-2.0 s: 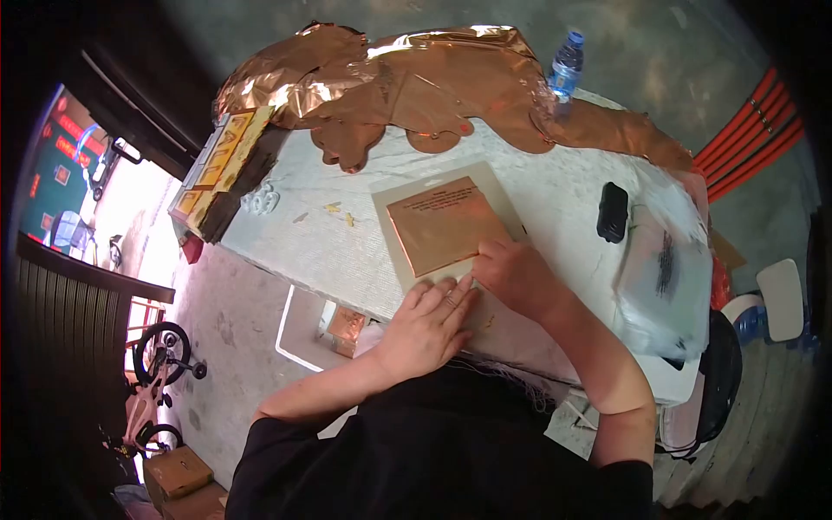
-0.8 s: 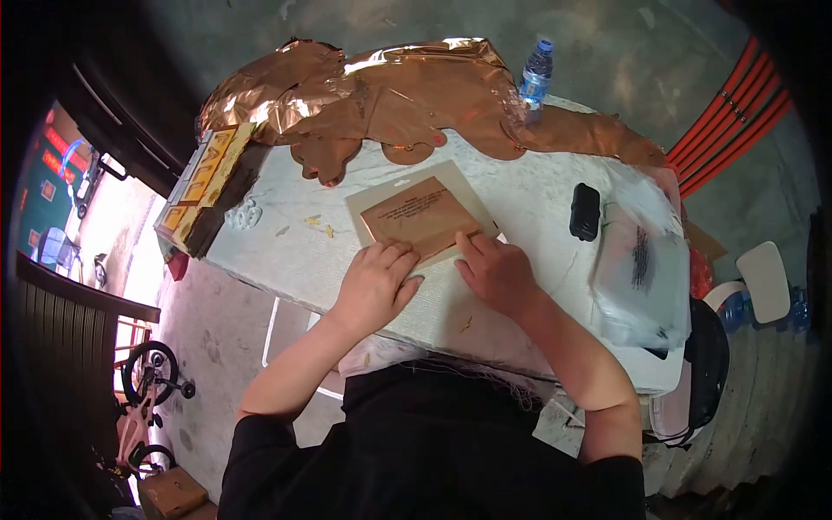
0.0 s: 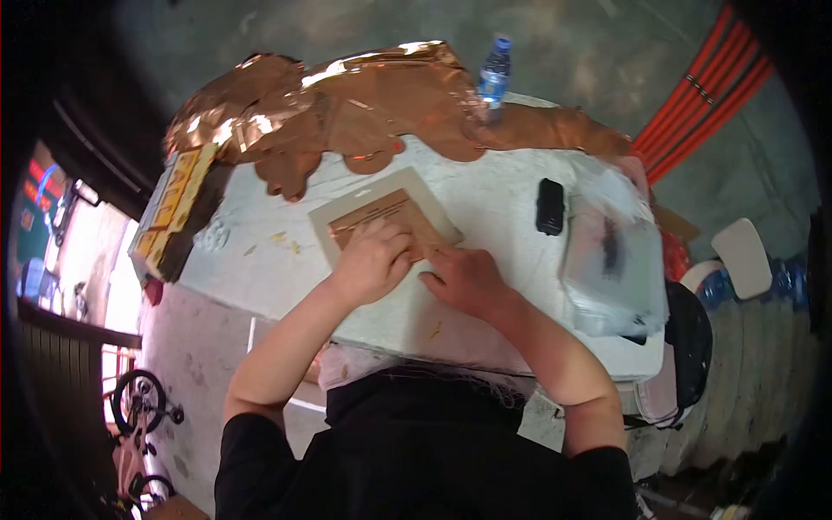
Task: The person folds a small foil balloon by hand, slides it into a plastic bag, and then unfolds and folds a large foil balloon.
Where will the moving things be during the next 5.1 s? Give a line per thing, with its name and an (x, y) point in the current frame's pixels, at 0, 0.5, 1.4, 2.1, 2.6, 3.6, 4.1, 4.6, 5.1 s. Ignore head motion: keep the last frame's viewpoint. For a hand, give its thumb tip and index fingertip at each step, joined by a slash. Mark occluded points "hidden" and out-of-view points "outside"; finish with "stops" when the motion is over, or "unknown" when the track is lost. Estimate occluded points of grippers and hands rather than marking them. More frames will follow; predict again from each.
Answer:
left hand: (412, 262)/(410, 245) (412, 266)/(410, 245) (404, 249)/(399, 245) (406, 264)/(401, 255) (374, 251)/(380, 237) (368, 271)/(374, 249) stops
right hand: (426, 275)/(427, 252) (625, 206)/(625, 207) (473, 262)/(484, 263) (458, 251)/(464, 246) (453, 260)/(457, 257) (398, 301)/(392, 297) (392, 305)/(381, 297) (376, 305)/(363, 289) (551, 213)/(557, 221)

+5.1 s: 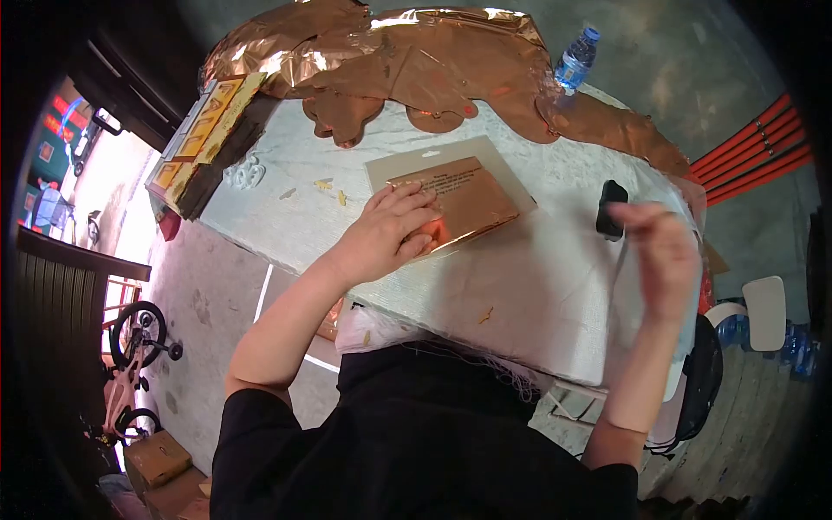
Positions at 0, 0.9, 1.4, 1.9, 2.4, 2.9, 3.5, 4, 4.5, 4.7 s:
folded copper foil balloon in a plastic bag with backing card: (451, 199) (444, 227) (438, 227) (433, 226) (422, 234) (431, 207) (451, 199) (298, 258) (299, 331) (313, 321)
left hand: (421, 239)/(435, 214) (397, 315)/(408, 294) (392, 285)/(391, 279) (387, 275)/(380, 245) (367, 301)/(345, 272) (361, 276)/(333, 227) (348, 252)/(343, 216) (231, 263)/(247, 248) (272, 329)/(277, 332) (283, 329)/(285, 331)
right hand: (640, 228)/(641, 237) (531, 307)/(521, 283) (517, 253)/(520, 252) (510, 243)/(515, 241) (506, 247)/(512, 238) (507, 256)/(502, 235) (513, 256)/(506, 241) (498, 260)/(494, 250) (495, 249)/(488, 244) (495, 250)/(488, 245)

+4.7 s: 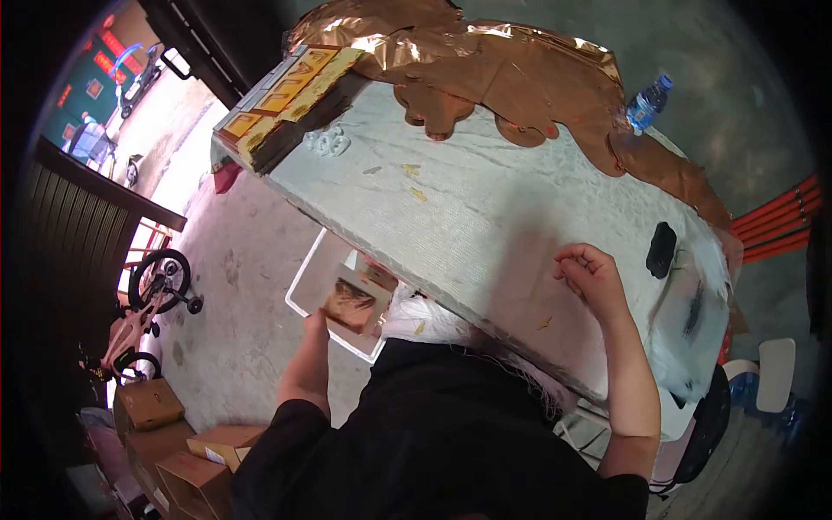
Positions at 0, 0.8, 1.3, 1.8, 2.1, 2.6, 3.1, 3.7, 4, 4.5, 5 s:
folded copper foil balloon in a plastic bag with backing card: (351, 303) (368, 298) (368, 298) (368, 298) (368, 298) (368, 298) (368, 298) hidden hidden hidden hidden
copper foil letter A balloon: hidden (411, 53) (409, 50) (412, 51) (426, 55) (420, 44) outside (523, 228) (549, 237) stops
left hand: (318, 305)/(319, 307) (422, 118)/(430, 99) (421, 100)/(410, 87) (415, 61)/(415, 51) (426, 68)/(424, 58) (421, 90)/(414, 76) (420, 67)/(421, 38) (467, 216)/(486, 193) (483, 182)/(504, 160) (505, 100)/(498, 92) (540, 49)/(538, 59)
right hand: (562, 265)/(556, 259) (503, 144)/(506, 113) (498, 134)/(514, 111) (498, 133)/(513, 110) (461, 83)/(474, 56) (448, 24)/(442, 31) unknown

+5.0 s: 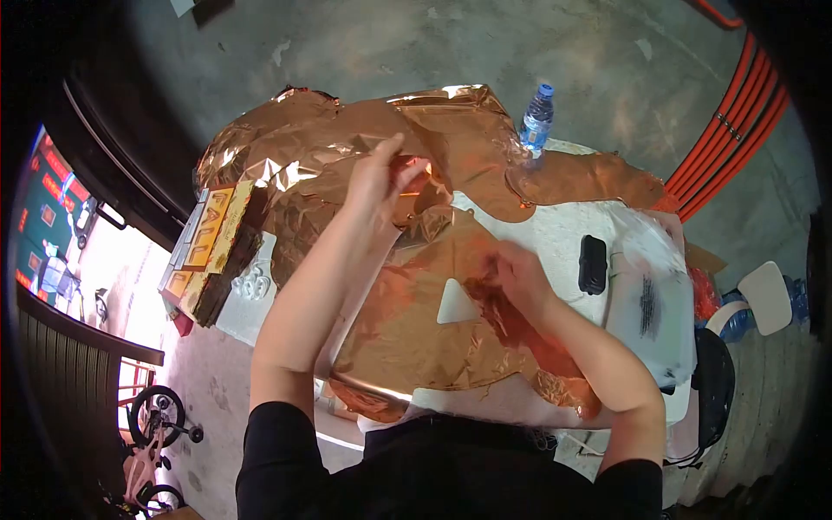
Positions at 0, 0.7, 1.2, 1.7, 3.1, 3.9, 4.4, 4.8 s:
copper foil letter F balloon: (416, 143) (521, 117) (486, 200) (476, 291) (480, 301) (477, 307) (482, 301) (483, 300)
left hand: (396, 134)/(399, 143) (430, 221)/(423, 191) (423, 260)/(422, 233) (431, 298)/(450, 276) (432, 301)/(438, 266) (426, 283)/(429, 247) stops
right hand: (493, 267)/(481, 252) (571, 64)/(560, 53) (538, 170)/(507, 144) (493, 342)/(464, 329) (580, 327)/(584, 320) (456, 349)/(458, 299) (458, 362)/(462, 307) (456, 355)/(461, 301)

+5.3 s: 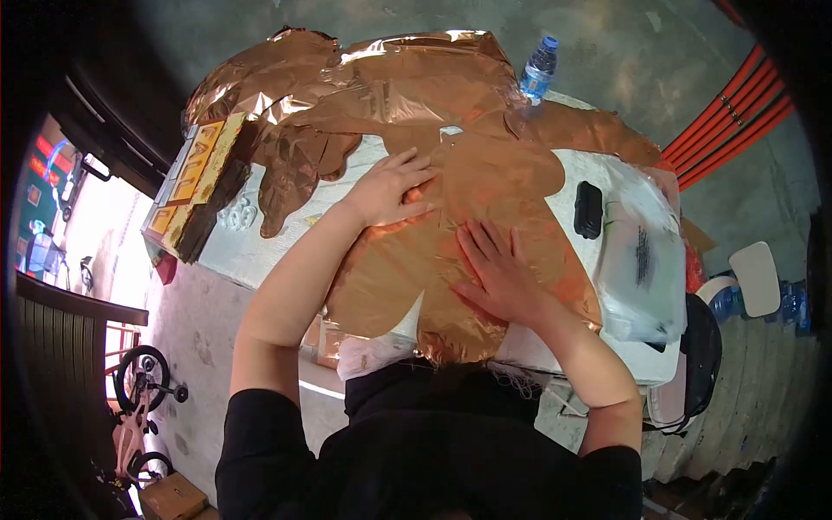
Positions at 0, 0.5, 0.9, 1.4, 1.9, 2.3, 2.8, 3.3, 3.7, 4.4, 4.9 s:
left hand: (426, 208)/(432, 172) (421, 212)/(430, 180) (439, 203)/(444, 180) (457, 198)/(461, 177) stops

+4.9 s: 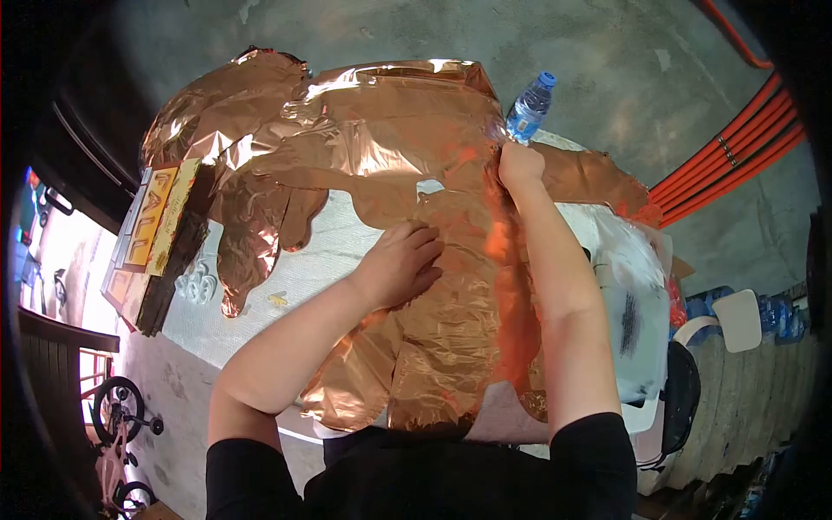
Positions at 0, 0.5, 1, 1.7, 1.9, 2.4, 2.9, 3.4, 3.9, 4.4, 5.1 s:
copper foil letter L balloon: (578, 177) (585, 178) (660, 127) (519, 285) (492, 319) (483, 330) (473, 315) (460, 317) stops
left hand: (435, 272)/(440, 246) (433, 273)/(439, 248) (431, 272)/(438, 250) (434, 270)/(438, 248) (433, 269)/(439, 245) (435, 270)/(441, 245) (434, 264)/(445, 226) (395, 312)/(406, 285) (388, 325)/(394, 297) (396, 346)/(407, 329) (395, 347)/(411, 326)
right hand: (496, 157)/(507, 158) (517, 145)/(520, 157) (734, 100)/(734, 93) (513, 377)/(498, 363) (492, 419)/(475, 411) (487, 351)/(499, 297) (430, 326)/(453, 271) (422, 329)/(448, 270) (412, 366)/(432, 289) (423, 353)/(441, 286) (417, 328)/(439, 271)

